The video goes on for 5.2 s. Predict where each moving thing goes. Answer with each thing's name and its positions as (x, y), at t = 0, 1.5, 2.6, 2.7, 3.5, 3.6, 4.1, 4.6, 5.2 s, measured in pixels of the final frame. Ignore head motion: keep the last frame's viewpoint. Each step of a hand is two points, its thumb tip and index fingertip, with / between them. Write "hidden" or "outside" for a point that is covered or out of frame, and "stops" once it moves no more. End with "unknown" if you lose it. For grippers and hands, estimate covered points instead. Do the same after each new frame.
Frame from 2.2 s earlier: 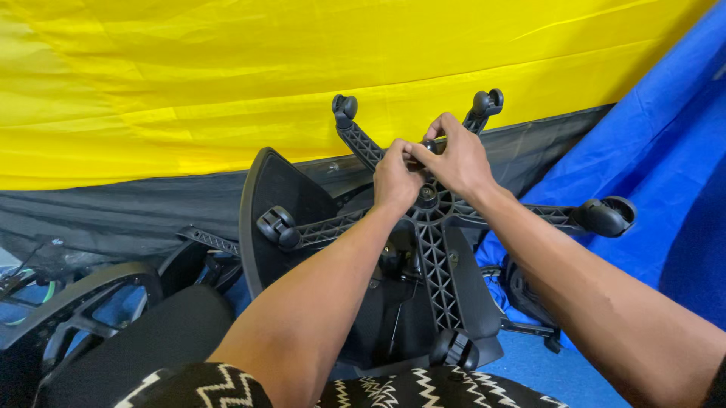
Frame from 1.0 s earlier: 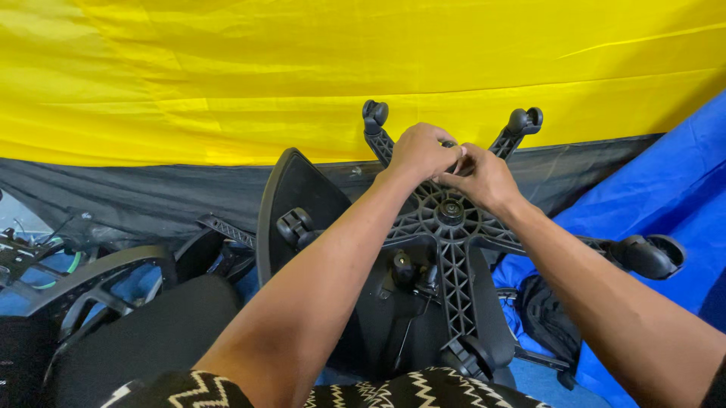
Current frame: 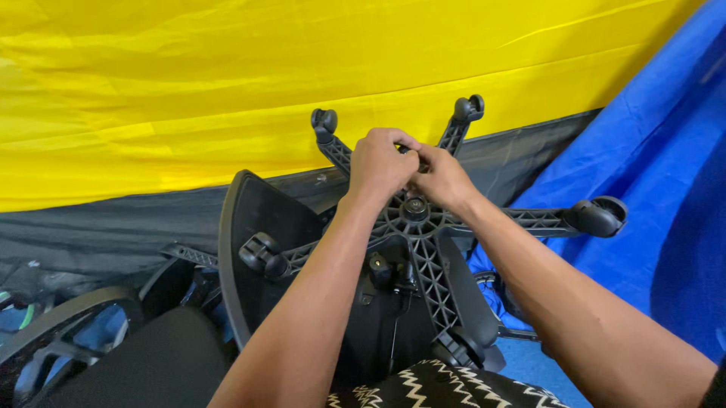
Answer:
black-handled screwdriver: (415, 162) (414, 184) (416, 185) (417, 185) (406, 184) (408, 185) stops
left hand: (411, 156)/(414, 148) (413, 175)/(388, 163) (414, 173)/(394, 161) (414, 179)/(394, 170) (405, 184)/(409, 168) (405, 186)/(419, 175) (405, 186)/(408, 169) (406, 176)/(387, 180) (408, 172)/(391, 167)
right hand: (405, 178)/(398, 161) (402, 197)/(400, 179) (404, 197)/(399, 179) (402, 195)/(400, 177) (397, 196)/(398, 179) stops

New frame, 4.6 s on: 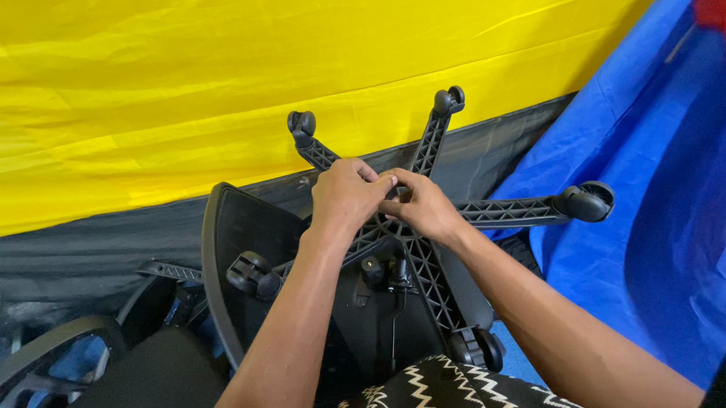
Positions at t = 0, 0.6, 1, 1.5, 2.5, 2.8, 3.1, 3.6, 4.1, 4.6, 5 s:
black-handled screwdriver: (397, 193) (397, 193) (397, 188) (395, 188) (412, 173) (413, 208) (431, 230) (442, 241) (442, 236) (436, 242) (439, 254)
left hand: (391, 183)/(371, 187) (392, 178)/(374, 174) (399, 196)/(408, 179) (394, 191)/(399, 176) (407, 224)/(398, 190) (414, 242)/(412, 224) (446, 264)/(440, 246) (453, 262)/(448, 254) (453, 254)/(442, 242) (454, 250)/(424, 244) (445, 261)/(433, 247)
right hand: (381, 209)/(377, 190) (382, 206)/(379, 190) (385, 205)/(381, 187) (385, 204)/(381, 184) (415, 145)/(423, 130) (408, 173)/(411, 150) (409, 194)/(412, 165) (422, 203)/(421, 189) (433, 201)/(426, 193) (428, 208)/(418, 210) (425, 224)/(418, 216)

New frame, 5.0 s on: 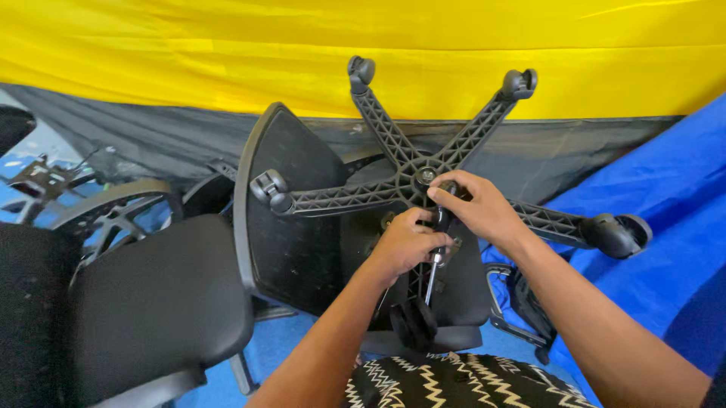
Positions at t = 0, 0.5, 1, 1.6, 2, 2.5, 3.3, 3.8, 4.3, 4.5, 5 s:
black-handled screwdriver: (440, 230) (429, 231) (438, 230) (441, 230) (436, 243) (436, 239) (440, 232) (442, 236) (443, 238) (452, 244) (452, 238)
left hand: (444, 239)/(440, 224) (439, 237)/(415, 217) (452, 245)/(429, 230) (460, 238)/(427, 216) (450, 231)/(448, 218) (455, 237)/(441, 219) (453, 248)/(423, 225) (461, 248)/(441, 225) (454, 255)/(433, 228) (458, 248)/(445, 233) (467, 248)/(451, 223)
right hand: (434, 195)/(433, 188) (427, 200)/(445, 196) (439, 198)/(449, 204) (442, 198)/(445, 206) (446, 210)/(428, 206) (448, 212)/(431, 209) (441, 209)/(449, 209) (449, 213)/(454, 211) (454, 221)/(446, 210) (458, 220)/(456, 214) (458, 217)/(468, 213)

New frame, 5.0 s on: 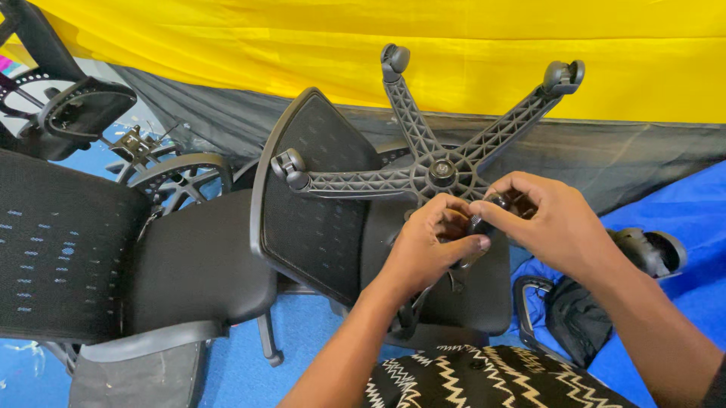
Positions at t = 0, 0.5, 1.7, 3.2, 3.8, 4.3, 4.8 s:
black-handled screwdriver: (471, 231) (468, 227) (461, 219) (437, 237) (438, 231) (439, 224) (437, 221)
left hand: (485, 244)/(473, 216) (480, 245)/(465, 218) (473, 232)/(449, 212) (449, 222)/(453, 224) (440, 223)/(448, 211) (446, 222)/(435, 198) (452, 229)/(446, 213)
right hand: (478, 209)/(493, 207) (475, 208)/(488, 202) (454, 196)/(473, 194) (444, 192)/(433, 177) (445, 193)/(435, 177) (436, 199)/(440, 183) (441, 206)/(448, 182)

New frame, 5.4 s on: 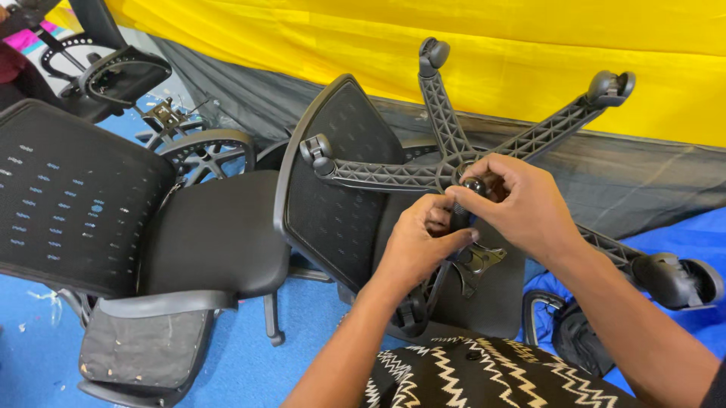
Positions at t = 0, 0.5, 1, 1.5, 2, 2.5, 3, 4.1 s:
left hand: (470, 237)/(455, 209) (456, 223)/(462, 214) (462, 219)/(468, 221) (472, 222)/(473, 208) (466, 229)/(450, 213) (467, 236)/(451, 221) (453, 222)/(463, 219) (467, 240)/(455, 224)
right hand: (459, 193)/(470, 184) (459, 192)/(441, 179) (459, 202)/(443, 182) (462, 201)/(458, 177) (453, 197)/(470, 180) (456, 193)/(480, 192) (475, 208)/(474, 180) (448, 193)/(481, 194)

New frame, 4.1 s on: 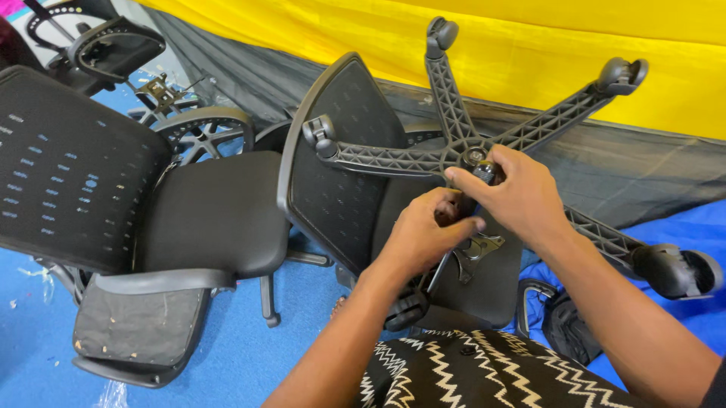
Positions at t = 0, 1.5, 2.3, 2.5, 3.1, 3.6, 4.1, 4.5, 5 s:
black-handled screwdriver: (466, 211) (456, 218) (453, 216) (458, 209) (460, 208) (448, 210) (468, 207) (468, 204) (455, 209)
left hand: (472, 228)/(459, 212) (464, 207)/(463, 222) (458, 211)/(458, 201) (475, 224)/(455, 218) (478, 220)/(466, 211) (464, 210)/(475, 209) (478, 221)/(473, 208) (486, 217)/(479, 212) (475, 214)/(478, 195)
right hand: (454, 179)/(488, 182) (465, 179)/(450, 166) (461, 179)/(442, 170) (453, 174)/(473, 171) (469, 178)/(479, 176) (464, 167)/(439, 159) (461, 178)/(490, 186) (476, 176)/(474, 169) (469, 172)/(448, 159)

